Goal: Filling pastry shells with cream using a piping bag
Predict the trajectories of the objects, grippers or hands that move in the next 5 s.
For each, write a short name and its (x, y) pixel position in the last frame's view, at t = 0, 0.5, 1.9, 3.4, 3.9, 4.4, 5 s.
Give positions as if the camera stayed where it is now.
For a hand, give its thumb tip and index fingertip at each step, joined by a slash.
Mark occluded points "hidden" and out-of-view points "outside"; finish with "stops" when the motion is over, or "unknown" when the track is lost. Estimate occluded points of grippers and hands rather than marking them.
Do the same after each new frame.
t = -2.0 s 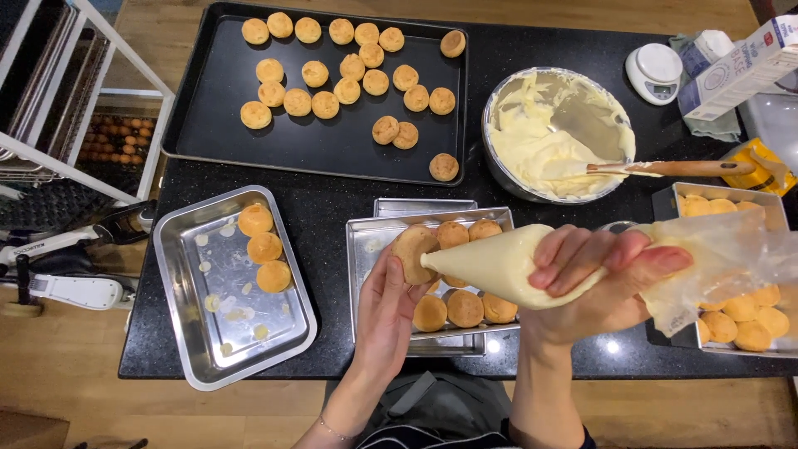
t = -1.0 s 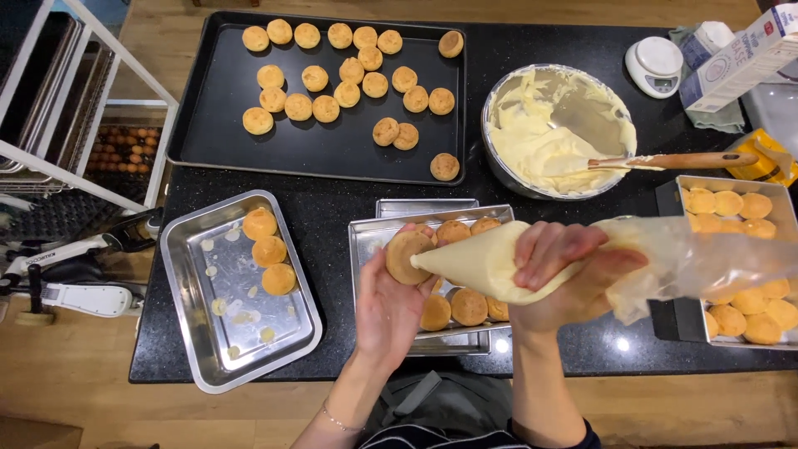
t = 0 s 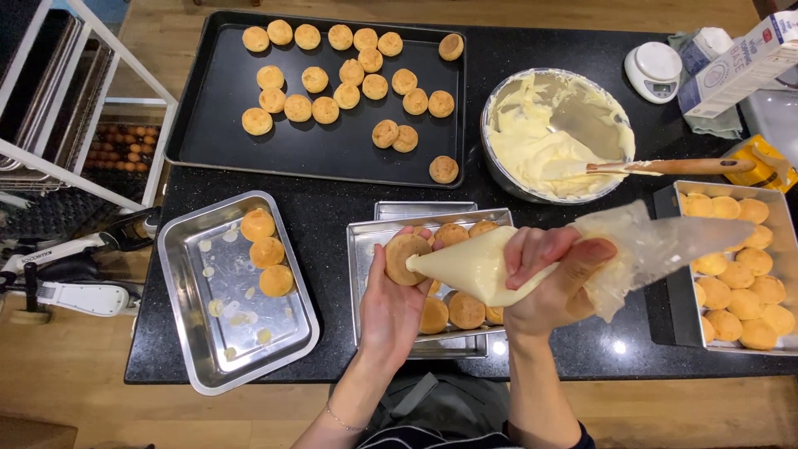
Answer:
cream-filled plastic piping bag: (549, 262) (603, 256) (673, 265) (707, 265) (719, 267) (698, 278) (680, 267)
round golden pastry shell: (407, 258) (400, 227) (483, 217) (485, 138) (498, 167) (386, 189) (386, 246)
left hand: (376, 247)/(411, 225) (367, 222)/(410, 208) (467, 214)/(488, 191) (502, 145)/(487, 120) (500, 185)/(509, 150) (406, 194)/(392, 176) (405, 260)/(394, 227)
right hand: (612, 250)/(547, 255) (704, 263)/(643, 230) (784, 282)/(732, 258) outside/(767, 255) outside/(769, 256) outside/(771, 269) (755, 243)/(724, 226)

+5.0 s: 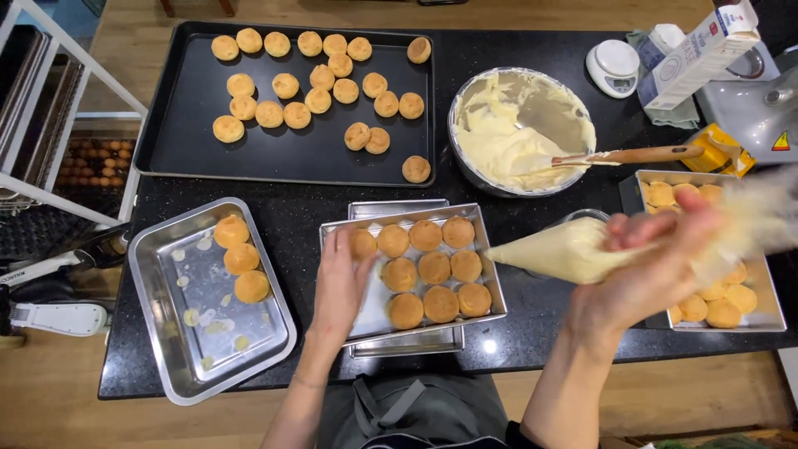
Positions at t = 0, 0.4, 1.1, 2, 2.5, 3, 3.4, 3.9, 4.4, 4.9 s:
cream-filled plastic piping bag: (630, 244) (548, 172) (592, 113) (565, 218) (582, 188) (506, 213) (519, 243) (524, 245) (532, 239) (531, 233)
round golden pastry shell: (227, 128) (227, 128) (227, 128) (227, 128) (237, 132) (340, 206) (366, 230) (371, 233) (375, 231) (379, 228)
left hand: (380, 256)/(367, 225) (557, 91)/(630, 122) (587, 112)/(599, 113) (313, 201)/(319, 190) (245, 130)/(229, 118) (341, 217)/(354, 197) (367, 239)/(377, 211) (359, 238)/(372, 218) (362, 240)/(367, 214) (365, 238)/(374, 208)
right hand: (692, 217)/(668, 204) (533, 175)/(518, 161) (562, 126)/(607, 91) (577, 205)/(582, 200) (638, 161)/(607, 181) (546, 178)/(501, 206) (554, 216)/(502, 235) (561, 215)/(495, 250) (578, 203)/(517, 244) (581, 199)/(522, 234)

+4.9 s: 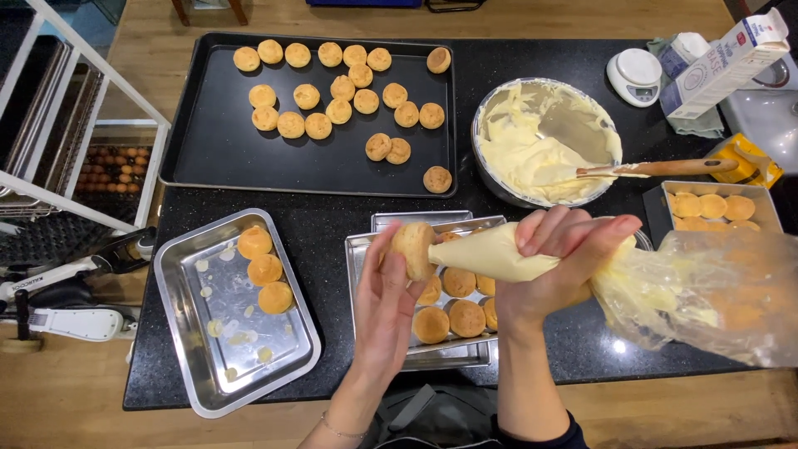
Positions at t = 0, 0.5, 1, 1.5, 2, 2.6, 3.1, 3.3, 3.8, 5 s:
cream-filled plastic piping bag: (574, 259) (561, 266) (566, 250) (556, 233) (585, 223) (551, 202) (558, 210) (562, 227) (577, 290) (582, 290)
round golden pastry shell: (414, 251) (408, 260) (410, 245) (391, 240) (390, 290) (386, 286) (386, 286) (386, 286) hidden hidden
round golden pastry shell: (291, 125) (291, 125) (291, 125) (291, 125) (291, 125) (289, 124) (307, 151) (351, 199) (396, 257) (420, 263)
left hand: (397, 259)/(404, 227) (381, 252)/(407, 226) (384, 242)/(405, 212) (352, 237)/(393, 215) (404, 302)/(380, 276) (321, 130)/(304, 116) (305, 149)/(297, 136) (340, 197)/(343, 186) (389, 259)/(399, 243) (400, 267)/(418, 259)
right hand: (628, 227)/(562, 259) (603, 245)/(537, 269) (605, 222)/(538, 238) (560, 189)/(511, 214) (615, 171)/(580, 185) (562, 162)/(532, 186) (581, 170)/(545, 189) (608, 194)/(561, 203) (631, 294)/(573, 266) (623, 281)/(568, 273)

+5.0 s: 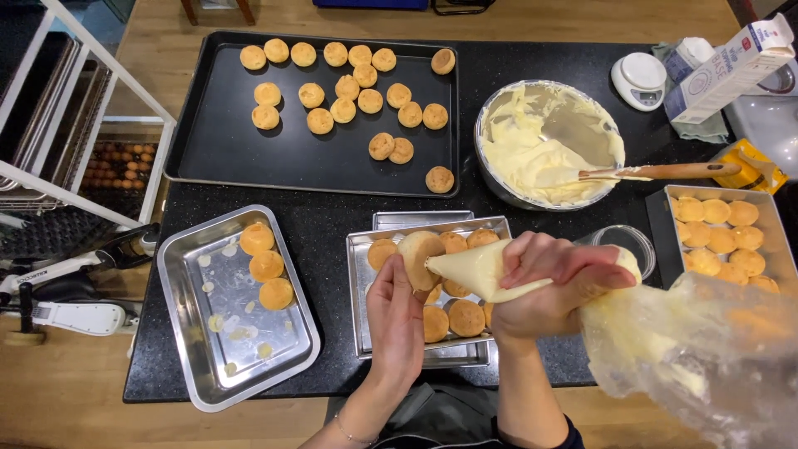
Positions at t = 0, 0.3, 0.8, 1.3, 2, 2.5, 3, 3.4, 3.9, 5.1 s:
cream-filled plastic piping bag: (580, 284) (592, 284) (564, 253) (588, 254) (590, 258) (554, 282) (551, 265) (565, 234) (479, 215) (583, 198)
round golden pastry shell: (420, 258) (426, 258) (407, 252) (415, 262) (421, 259) (406, 266) (405, 271) (413, 259) (380, 261) (284, 327)
left hand: (400, 261)/(419, 254) (401, 264)/(422, 250) (385, 262)/(398, 239) (395, 277)/(403, 255) (402, 269)/(410, 245) (375, 263)/(408, 236) (377, 272)/(406, 240) (390, 257)/(407, 229) (352, 250)/(381, 230) (331, 271)/(320, 259)
right hand: (620, 276)/(566, 268) (648, 269)/(579, 265) (568, 219)/(498, 204) (607, 240)/(558, 230) (600, 246)/(551, 236) (541, 257)/(550, 215) (528, 253)/(491, 242) (551, 212)/(520, 209) (446, 197)/(440, 208) (549, 176)/(542, 194)

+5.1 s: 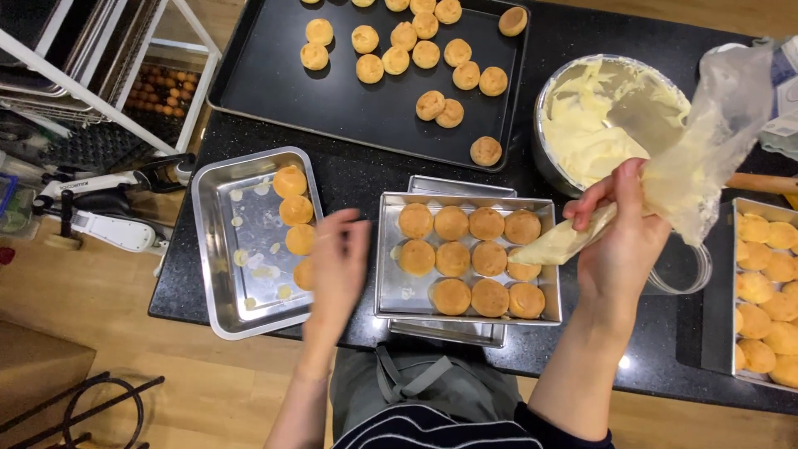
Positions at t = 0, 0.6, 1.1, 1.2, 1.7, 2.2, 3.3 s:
cream-filled plastic piping bag: (661, 193) (665, 206) (630, 186) (631, 182) (660, 202) (647, 189) (654, 190)
round golden pastry shell: (415, 221) (415, 213) (244, 237) (238, 206) (257, 185) stops
round golden pastry shell: (416, 257) (416, 257) (416, 257) (416, 257) (416, 257) (416, 257) (257, 223)
left hand: (362, 228)/(352, 214) (432, 228)/(400, 192) (266, 226)/(231, 234) (260, 196)/(226, 206) (285, 236)/(263, 225) (315, 285)/(288, 259) (281, 217)/(245, 211)
right hand: (626, 163)/(612, 182) (651, 169)/(631, 180) (605, 160)/(595, 173) (607, 156)/(597, 167) (634, 170)/(629, 167) (621, 160)/(607, 172) (624, 169)/(620, 178)

